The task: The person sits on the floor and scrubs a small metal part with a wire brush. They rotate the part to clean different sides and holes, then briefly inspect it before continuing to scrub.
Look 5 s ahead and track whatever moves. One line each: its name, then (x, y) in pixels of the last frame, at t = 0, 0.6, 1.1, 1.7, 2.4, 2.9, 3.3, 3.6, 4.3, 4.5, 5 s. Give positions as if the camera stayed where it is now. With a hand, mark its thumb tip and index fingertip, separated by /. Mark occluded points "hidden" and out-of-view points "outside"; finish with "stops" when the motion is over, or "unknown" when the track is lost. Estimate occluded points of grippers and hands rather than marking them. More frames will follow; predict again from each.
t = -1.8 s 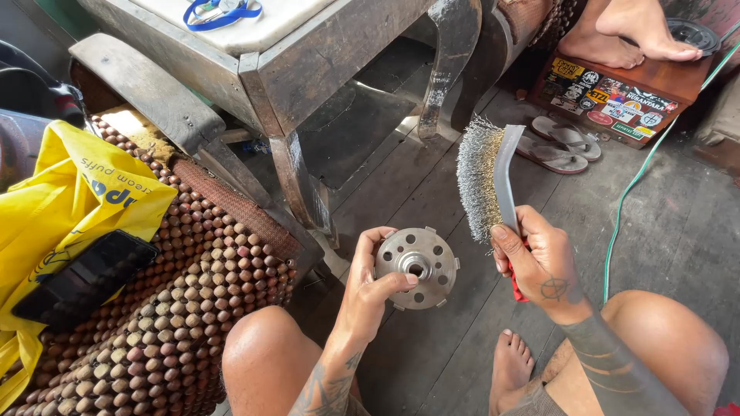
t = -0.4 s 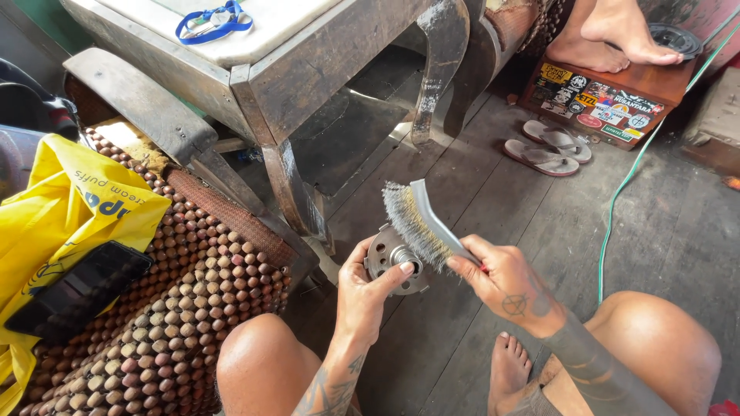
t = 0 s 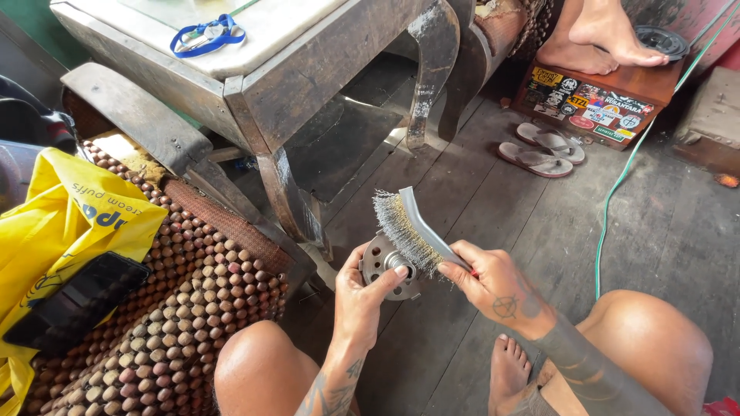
round perforated metal disc with shaft: (395, 263) (392, 265) (385, 263) (386, 262) (400, 273) (400, 274) (404, 275) (410, 272) (396, 267) stops
wire brush with red handle: (428, 243) (417, 232) (409, 236) (415, 230) (434, 242) (422, 242) (423, 244) (439, 238) (428, 233) (420, 237) (432, 231)
left hand: (403, 268)/(390, 246) (398, 262)/(392, 243) (390, 258)/(383, 239) (391, 257)/(379, 243) (409, 259)/(407, 248) (398, 254)/(399, 251) (406, 254)/(413, 245) (414, 267)/(407, 250) (403, 262)/(401, 247) (404, 262)/(400, 245) (406, 264)/(406, 247)
right hand: (442, 266)/(461, 279) (433, 257)/(458, 269) (422, 260)/(451, 271) (427, 254)/(455, 268) (443, 261)/(446, 271) (435, 262)/(438, 273) (430, 261)/(451, 278) (446, 255)/(470, 273) (442, 255)/(468, 271) (438, 261)/(465, 276) (446, 257)/(471, 271)

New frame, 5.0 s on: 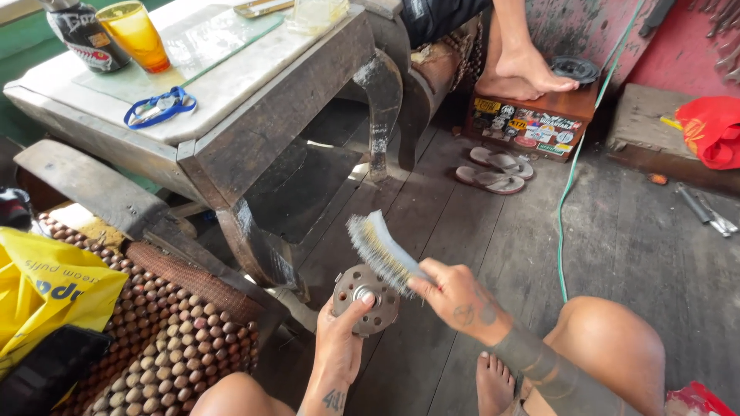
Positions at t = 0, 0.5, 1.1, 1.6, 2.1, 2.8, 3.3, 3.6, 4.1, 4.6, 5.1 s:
round perforated metal disc with shaft: (365, 299) (369, 292) (362, 292) (369, 298) (365, 301) (350, 291) (355, 287) (349, 293) (347, 279) (386, 288) (334, 287)
wire brush with red handle: (395, 259) (448, 226) (429, 255) (403, 274) (393, 271) (420, 249) (417, 235) (396, 274) (418, 245) (405, 230) (382, 271)
left hand: (372, 294)/(372, 277) (369, 299)/(361, 274) (371, 301)/(355, 282) (392, 304)/(367, 292) (389, 303)/(371, 272) (360, 299)/(333, 262) (364, 290)/(323, 258) (370, 294)/(335, 262) (358, 288)/(321, 259) (395, 293)/(356, 265) (362, 291)/(325, 266)
right hand: (412, 281)/(436, 292) (453, 243)/(470, 263) (440, 277)/(437, 279) (425, 295)/(431, 292) (413, 291)/(427, 294) (435, 270)/(437, 280) (426, 251)/(430, 264) (419, 289)/(423, 289) (431, 262)/(436, 274) (416, 250)/(424, 248) (409, 286)/(414, 287)

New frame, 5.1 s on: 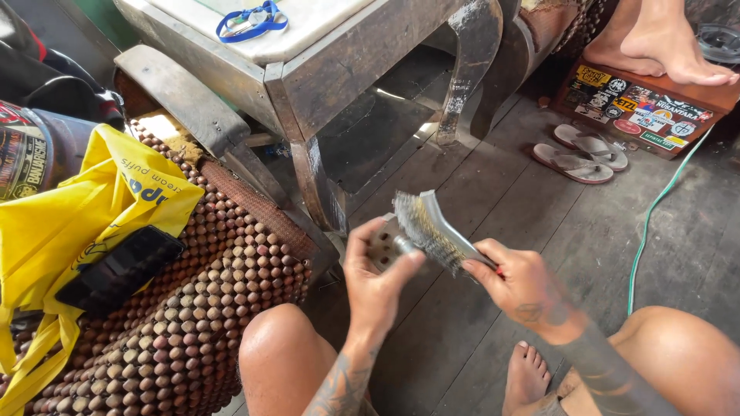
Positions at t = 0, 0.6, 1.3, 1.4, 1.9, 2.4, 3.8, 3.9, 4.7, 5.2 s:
round perforated metal disc with shaft: (394, 245) (407, 249) (406, 236) (417, 245) (451, 261) (420, 251) (403, 237) (399, 234) (373, 225) (411, 238)
wire brush with red handle: (445, 239) (541, 185) (468, 242) (461, 239) (552, 177) (459, 237) (509, 208) (486, 222) (458, 229) (498, 182)
left hand: (423, 256)/(388, 222) (385, 237)/(390, 228) (410, 247)/(392, 215) (432, 262)/(414, 234) (459, 278)/(436, 252) (432, 266)/(415, 239) (417, 244)/(398, 224) (414, 240)/(394, 221) (389, 234)/(361, 214) (426, 253)/(401, 224)
right hand: (471, 261)/(476, 262) (532, 201)/(537, 220) (492, 265)/(495, 274) (486, 263)/(489, 272) (541, 199)/(547, 219) (482, 264)/(495, 267) (508, 220)/(510, 243) (489, 242)/(493, 258) (465, 248)/(470, 266) (494, 197)/(494, 217)

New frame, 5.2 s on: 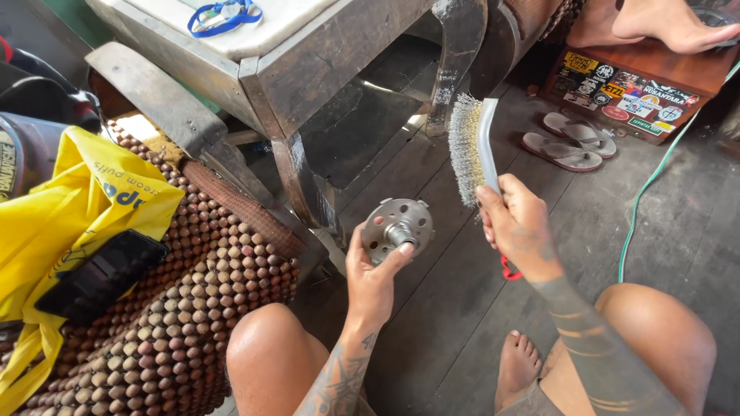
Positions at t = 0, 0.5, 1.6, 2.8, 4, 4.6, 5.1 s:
round perforated metal disc with shaft: (398, 232) (412, 241) (412, 245) (378, 233) (416, 257) (426, 263) (410, 255)
wire brush with red handle: (483, 173) (450, 184) (496, 186) (479, 222) (495, 217) (456, 260) (479, 223)
left hand: (413, 247)/(387, 219) (431, 256)/(409, 232) (424, 252)/(404, 228) (363, 229)/(375, 214) (377, 238)/(425, 231) (381, 235)/(441, 239) (365, 234)/(418, 228)
right hand: (480, 188)/(481, 209) (459, 209)/(472, 217) (502, 206)/(513, 220) (486, 246)/(494, 259) (510, 238)/(506, 233) (463, 262)/(456, 257) (485, 228)/(488, 224)

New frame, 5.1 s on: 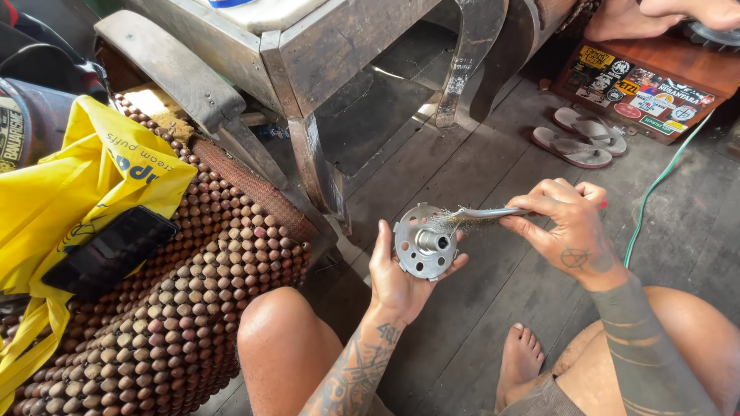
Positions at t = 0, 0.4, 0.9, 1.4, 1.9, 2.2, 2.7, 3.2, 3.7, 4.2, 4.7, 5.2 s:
round perforated metal disc with shaft: (425, 243) (430, 246) (430, 248) (423, 246) (418, 243) (422, 246) (426, 255) (433, 261) (432, 260) (426, 258) stops
wire brush with red handle: (497, 213) (498, 220) (465, 259) (488, 225) (463, 250) (495, 207) (458, 225) (453, 233) (466, 223) (479, 219) (461, 232) (463, 231)
left hand: (381, 220)/(435, 216) (391, 222)/(440, 218) (392, 225)/(439, 217) (383, 221)/(435, 210) (380, 219)/(433, 211) (383, 223)/(440, 214) (387, 231)/(435, 212) (419, 243)/(449, 223) (414, 236)/(452, 227) (402, 227)/(444, 227) stops
right hand: (503, 218)/(505, 214) (503, 221)/(504, 218) (463, 259)/(468, 250) (493, 222)/(495, 217) (472, 247)/(474, 242) (494, 212)/(502, 213) (457, 228)/(461, 231) (457, 234)/(462, 234) (469, 226)/(474, 223) (482, 218)/(491, 216) (459, 237)/(469, 229) (464, 233)/(472, 224)

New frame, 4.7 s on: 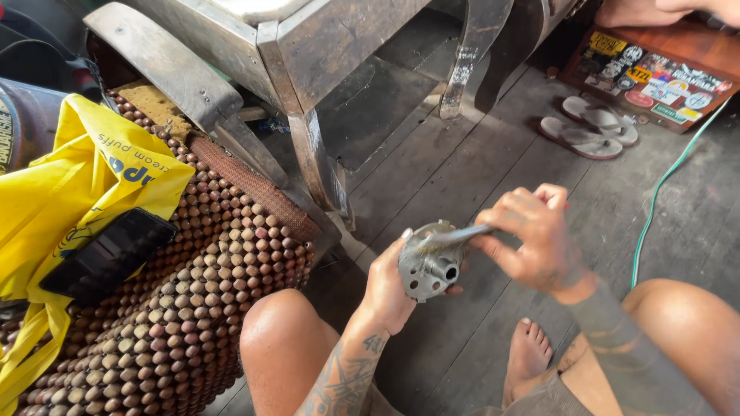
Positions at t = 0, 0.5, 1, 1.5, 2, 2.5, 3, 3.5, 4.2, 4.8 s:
wire brush with red handle: (469, 232) (471, 232) (474, 228) (445, 235) (462, 222) (469, 213) (456, 236) (457, 232) (469, 216) (467, 219)
left hand: (410, 225)/(446, 229) (407, 225)/(448, 226) (411, 222)/(453, 226) (396, 228)/(440, 218) (403, 233)/(441, 219) (408, 237)/(442, 227) (405, 231)/(441, 224) (408, 233)/(440, 221) (414, 239)/(445, 228) (415, 240)/(452, 233)
right hand: (466, 237)/(477, 229) (472, 234)/(481, 224) (471, 230)/(480, 222) (459, 234)/(464, 229) (472, 222)/(479, 216) (476, 219)/(487, 213) (459, 236)/(470, 231) (464, 235)/(472, 233) (472, 218)/(488, 214) (472, 225)/(486, 223)

